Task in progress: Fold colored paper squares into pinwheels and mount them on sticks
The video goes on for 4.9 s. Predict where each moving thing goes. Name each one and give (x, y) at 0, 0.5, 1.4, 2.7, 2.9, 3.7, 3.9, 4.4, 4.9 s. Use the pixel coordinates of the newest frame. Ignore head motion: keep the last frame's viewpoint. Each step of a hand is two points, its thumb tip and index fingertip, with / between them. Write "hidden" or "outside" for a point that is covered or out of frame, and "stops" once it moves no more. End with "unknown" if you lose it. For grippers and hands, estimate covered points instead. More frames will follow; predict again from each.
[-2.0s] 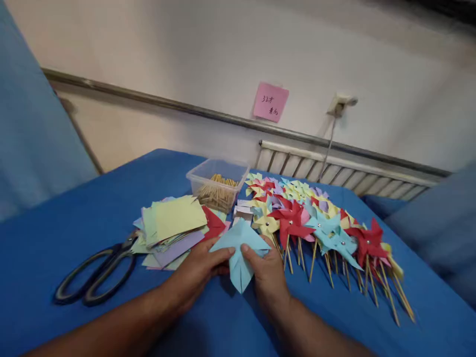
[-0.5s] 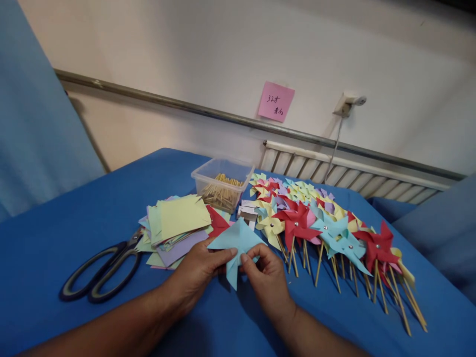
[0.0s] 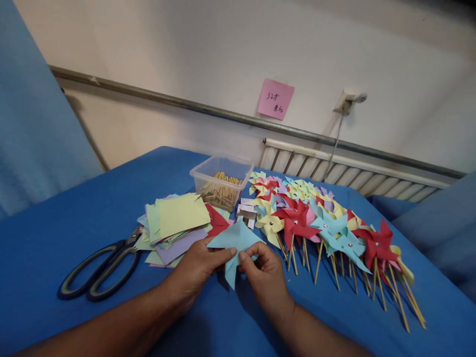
light blue paper pinwheel: (237, 245) (235, 247) (248, 250) (229, 235) (231, 236) (238, 247) (238, 248) (236, 248) (239, 262)
left hand: (241, 249)/(237, 246) (239, 250)/(238, 238) (244, 251)/(244, 246) (226, 236)/(229, 231) (229, 237)/(231, 235) unknown
right hand: (239, 253)/(245, 263) (253, 245)/(259, 233) (248, 243)/(254, 237) (236, 269)/(231, 251) (237, 266)/(233, 266) (241, 251)/(246, 264) (240, 251)/(246, 265) (237, 257)/(244, 263) (259, 239)/(253, 237)

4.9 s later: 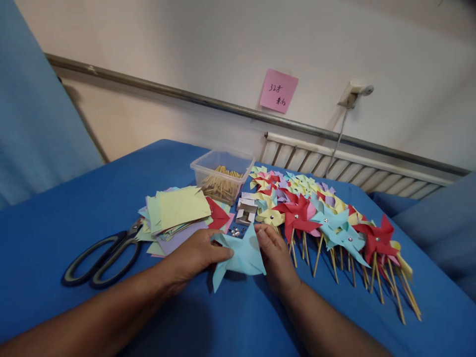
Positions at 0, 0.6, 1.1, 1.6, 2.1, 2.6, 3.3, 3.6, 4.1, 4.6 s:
light blue paper pinwheel: (238, 254) (233, 262) (244, 247) (229, 232) (231, 235) (236, 242) (235, 243) (237, 245) (238, 248) (221, 216)
left hand: (238, 254)/(234, 252) (240, 261)/(232, 257) (247, 244)/(243, 241) unknown
right hand: (259, 232)/(253, 230) (233, 254)/(241, 248) (245, 236)/(253, 235) (252, 243)/(259, 222) (237, 255)/(234, 256) (241, 245)/(246, 255) (239, 247)/(246, 244) (240, 246)/(248, 232) (239, 250)/(245, 233) (249, 236)/(249, 231)

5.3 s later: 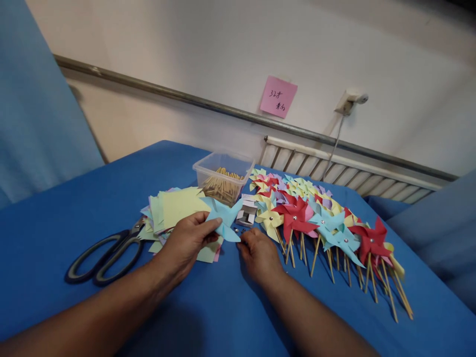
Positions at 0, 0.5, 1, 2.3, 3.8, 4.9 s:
light blue paper pinwheel: (224, 218) (227, 221) (227, 222) (228, 223) (230, 228) (236, 239)
left hand: (225, 220)/(222, 224) (228, 222)/(226, 227) (227, 222)/(223, 229) (228, 222)/(223, 229) (227, 228)/(222, 238) (234, 241)/(236, 244)

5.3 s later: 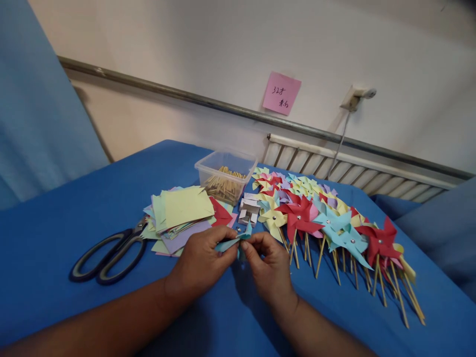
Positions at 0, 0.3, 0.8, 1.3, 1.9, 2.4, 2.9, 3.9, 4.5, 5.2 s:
light blue paper pinwheel: (239, 240) (240, 240) (241, 243) (242, 244) (242, 245) (244, 246) (244, 242) (229, 241) (230, 249) (241, 264)
left hand: (236, 244)/(241, 243) (237, 245)/(241, 245) (238, 246)/(241, 247) (240, 247)/(241, 248) (238, 249)/(240, 251) (243, 247)/(240, 252) (245, 244)/(239, 248) (237, 236)/(238, 242) (241, 244)/(242, 245) (241, 265)/(245, 264)
right hand: (245, 244)/(243, 248) (245, 244)/(245, 245) (243, 245)/(249, 249) (245, 245)/(253, 221) (244, 248)/(245, 243) (245, 245)/(254, 233) (242, 244)/(242, 236) (243, 251)/(232, 248) (246, 246)/(239, 242) unknown

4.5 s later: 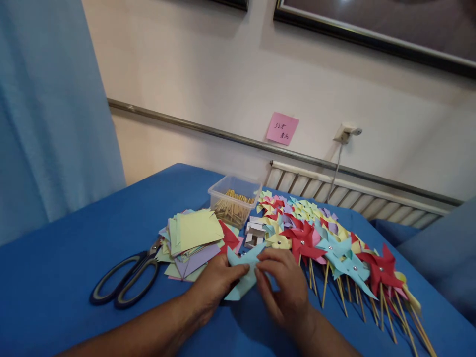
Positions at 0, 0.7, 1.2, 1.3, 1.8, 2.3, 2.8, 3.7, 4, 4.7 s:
light blue paper pinwheel: (246, 270) (253, 287) (253, 284) (251, 277) (249, 260) stops
wooden stick: hidden hidden hidden (251, 173) (263, 301) (255, 301) (254, 302) (256, 300) stops
left hand: (255, 266)/(255, 268) (254, 288)/(257, 287) (255, 282)/(255, 281) (254, 275)/(253, 275) (254, 255)/(250, 258) (253, 258)/(249, 262) (254, 260)/(249, 264) (256, 263)/(250, 265) (256, 263)/(249, 265) (257, 260)/(249, 261)

